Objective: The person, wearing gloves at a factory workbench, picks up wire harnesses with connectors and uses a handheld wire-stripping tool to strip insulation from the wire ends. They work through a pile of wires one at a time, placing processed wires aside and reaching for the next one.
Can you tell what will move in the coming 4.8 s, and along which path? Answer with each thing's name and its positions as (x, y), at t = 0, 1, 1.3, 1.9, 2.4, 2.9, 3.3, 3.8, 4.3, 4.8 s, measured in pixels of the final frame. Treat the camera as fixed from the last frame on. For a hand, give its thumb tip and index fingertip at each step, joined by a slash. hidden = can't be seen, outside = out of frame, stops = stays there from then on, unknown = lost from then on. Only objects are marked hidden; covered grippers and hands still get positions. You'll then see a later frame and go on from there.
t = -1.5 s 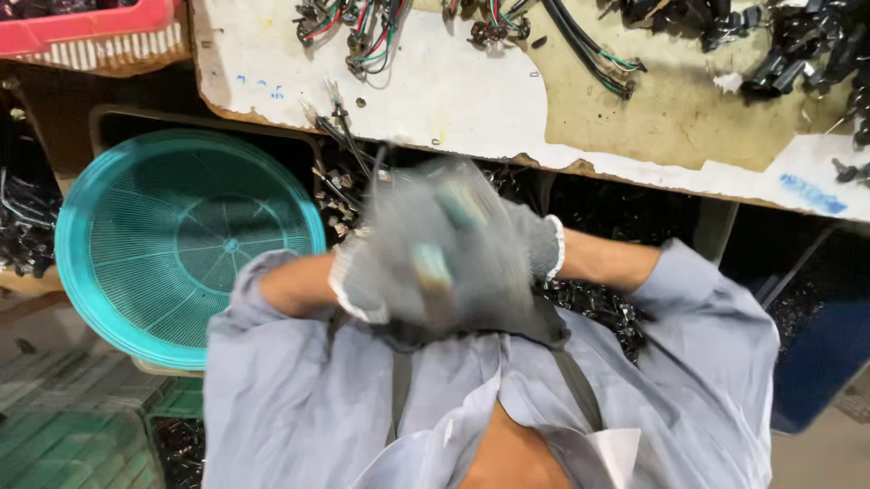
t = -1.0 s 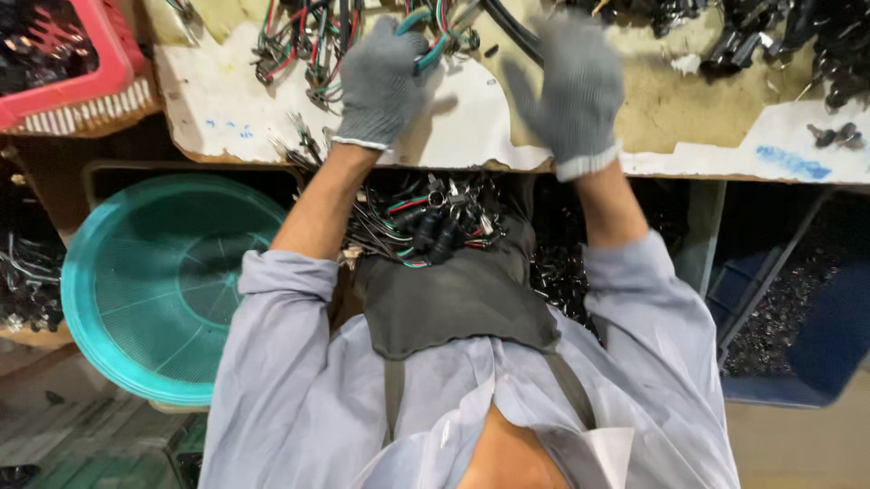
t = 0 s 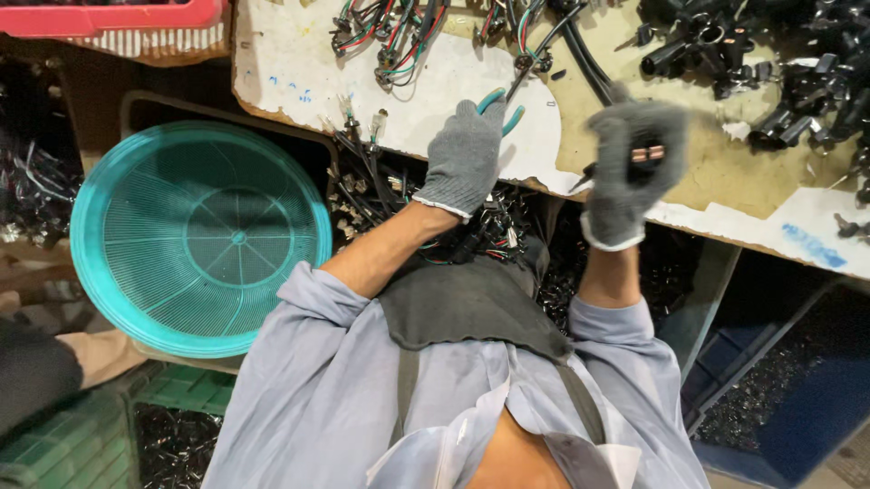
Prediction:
teal-handled pliers: (499, 111) (335, 92) (476, 350) (376, 101) (428, 74) (437, 61) (431, 25) (391, 16) (418, 49) (413, 52)
black-sleeved wire harness: (521, 77) (532, 134) (475, 131) hidden hidden hidden hidden hidden hidden hidden
black ignition switch with key: (646, 155) (509, 215) (537, 174) (599, 87) (656, 7) (591, 149) (498, 139) (496, 105) (453, 128) (33, 91)
black-sleeved wire harness: hidden hidden hidden (399, 17) (429, 2) hidden hidden hidden hidden hidden
left hand: (507, 145)/(497, 103) (451, 187)/(454, 138) (522, 346)/(544, 316) (396, 108)/(385, 99) (427, 94)/(430, 91) (453, 86)/(442, 78) (436, 52)/(429, 44) (404, 51)/(402, 45) (416, 74)/(403, 55) (424, 69)/(418, 59)
right hand: (605, 118)/(623, 124) (462, 230)/(479, 206) (437, 259)/(447, 224) (501, 188)/(506, 153) (668, 24)/outside (620, 116)/(590, 141) (471, 134)/(481, 133) (466, 112)/(481, 98) (423, 140)/(428, 126) outside

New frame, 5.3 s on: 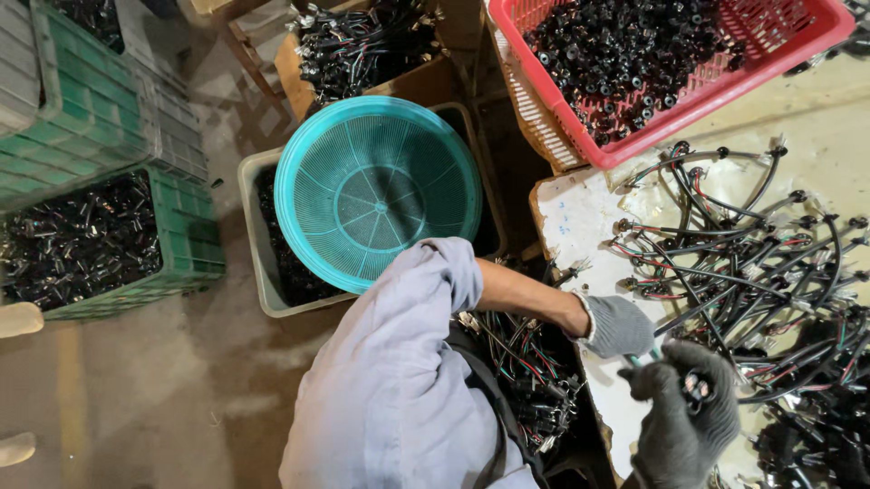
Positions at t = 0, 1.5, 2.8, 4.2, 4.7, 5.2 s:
teal-handled pliers: (643, 356) (696, 410) (608, 335) (647, 383) (660, 399) (677, 332)
black-sleeved wire harness: hidden hidden (652, 353) (683, 347) (678, 342) hidden
black ignition switch with key: hidden hidden hidden (627, 435) (644, 426) (608, 437)
left hand: (640, 361)/(641, 354) (700, 449)/(671, 452) (604, 363)/(607, 344) (629, 425)/(663, 417) (631, 434)/(649, 427) (690, 409)/(700, 401)
right hand: (654, 372)/(668, 355) (591, 420)/(606, 415) (760, 449)/(777, 449) (596, 419)/(626, 420) (628, 421)/(631, 409) (590, 409)/(607, 414)

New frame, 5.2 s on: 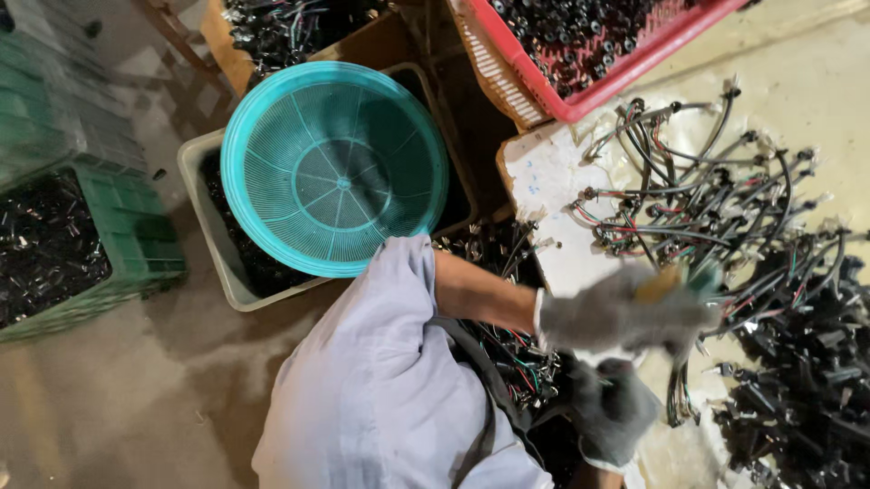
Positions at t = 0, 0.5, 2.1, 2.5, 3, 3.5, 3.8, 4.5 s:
teal-handled pliers: (677, 283) hidden (598, 345) (566, 285) (569, 297) (610, 297) (606, 359) outside
black-sleeved wire harness: hidden hidden (625, 305) (618, 278) (620, 267) (653, 285) (618, 316) (535, 327)
black ignition switch with key: hidden hidden (744, 411) (627, 410) (611, 403) (596, 396) (584, 404) hidden
left hand: (696, 357)/(703, 347) (675, 363)/(675, 346) (597, 357)/(590, 343) (570, 306)/(571, 297) (559, 305)/(565, 304) (602, 341)/(630, 330) (587, 392)/(620, 384) (519, 454)/(546, 443)
right hand: (588, 364)/(604, 366) (508, 416)/(527, 384) (734, 390)/(751, 396) (614, 390)/(634, 393) (592, 337)/(605, 361) (580, 373)/(605, 381) (550, 402)/(595, 362) (480, 404)/(503, 389)

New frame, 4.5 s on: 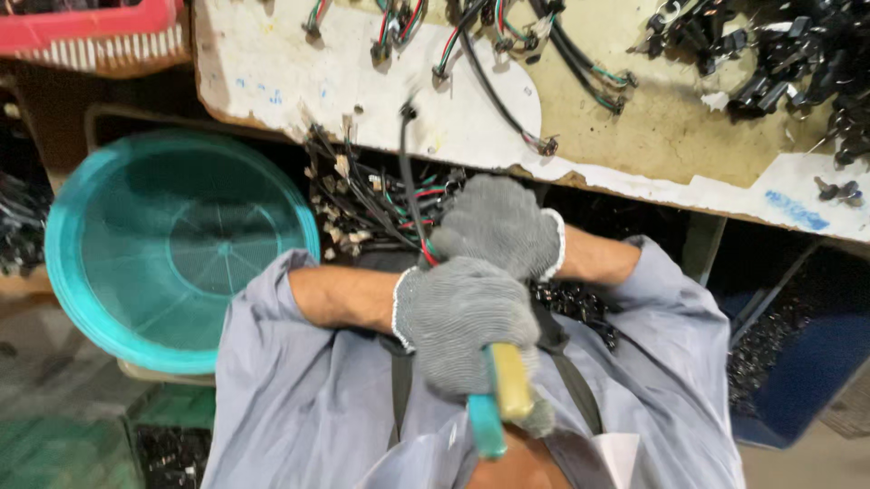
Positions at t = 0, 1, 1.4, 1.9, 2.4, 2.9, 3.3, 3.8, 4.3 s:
teal-handled pliers: (498, 401) (465, 97) (468, 108) (454, 103) (452, 100) (478, 199) (405, 244) (582, 150) (460, 151)
black-sleeved wire harness: hidden (505, 18) (514, 25) (500, 24) (510, 48) (498, 120) (414, 150) hidden hidden
black ignition switch with key: hidden (723, 66) (582, 148) (553, 183) (535, 194) hidden hidden hidden hidden
black-sleeved wire harness: (492, 95) (492, 95) (492, 95) (492, 95) (492, 95) (492, 95) (492, 95) (464, 89) (415, 73)
left hand: (497, 290)/(501, 265) (455, 110)/(456, 93) (461, 130)/(471, 115) (439, 129)/(446, 106) (465, 126)/(454, 110) (499, 209)/(496, 189) (471, 276)/(483, 284) (559, 170)/(551, 155) (463, 173)/(451, 168)
right hand: (454, 271)/(457, 240) (768, 34)/(751, 30) (550, 139)/(580, 124) (528, 175)/(551, 165) (509, 193)/(531, 176) (468, 233)/(491, 198) (448, 256)/(434, 194) (432, 316)/(431, 279) (661, 56)/(699, 23)

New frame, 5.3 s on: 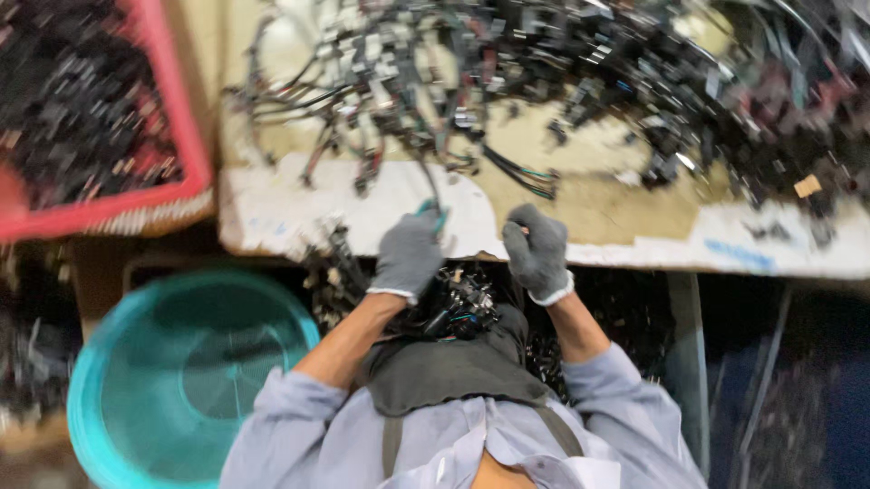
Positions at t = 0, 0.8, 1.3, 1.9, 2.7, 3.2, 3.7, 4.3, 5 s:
teal-handled pliers: (432, 216) (435, 221) (448, 237) (458, 424) (417, 219) (415, 204) (402, 226) (407, 251) (351, 188)
black-sleeved wire harness: (427, 174) (440, 180) (446, 184) (387, 276) hidden hidden hidden hidden hidden
black ignition switch with key: (522, 231) (470, 243) hidden hidden hidden hidden hidden hidden hidden
black-sleeved wire harness: hidden hidden hidden hidden (439, 158) (438, 145) (432, 195) (440, 205) hidden
black ignition switch with key: hidden hidden hidden hidden hidden (579, 154) (480, 251) (465, 264) hidden
left hand: (453, 235)/(442, 218) (451, 240)/(451, 203) (455, 258)/(466, 230) (475, 403)/(485, 392) (429, 229)/(421, 227) (424, 228)/(428, 208) (437, 246)/(442, 222) (418, 271)/(419, 257) (399, 203)/(387, 189)
right hand: (507, 224)/(514, 225) (453, 254)/(449, 238) (454, 261)/(455, 254) (426, 333)/(427, 315) unknown

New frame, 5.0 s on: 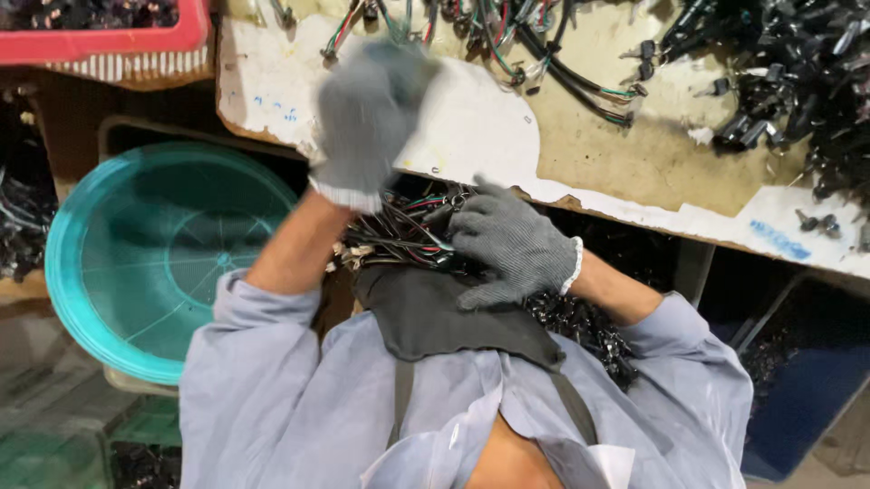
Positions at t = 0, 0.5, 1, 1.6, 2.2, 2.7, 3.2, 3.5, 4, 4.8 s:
teal-handled pliers: (405, 68) (446, 133) (398, 105) (423, 130) (417, 98) (440, 109) (443, 106) (433, 94) (435, 110) (440, 63)
black-sleeved wire harness: hidden (452, 56) (435, 84) (430, 55) (403, 39) (422, 47) (412, 35) (404, 34) (420, 43) hidden
black ignition switch with key: hidden hidden (647, 48) (602, 133) (527, 147) (488, 121) (482, 156) (476, 148) (486, 123) hidden
left hand: (463, 103)/(450, 80) (458, 157)/(461, 146) (409, 123)/(414, 100) (417, 156)/(424, 142) (418, 133)/(417, 120) (459, 143)/(446, 131) (466, 132)/(461, 107) (465, 106)/(449, 85) (459, 147)/(459, 121) (435, 111)/(442, 95)

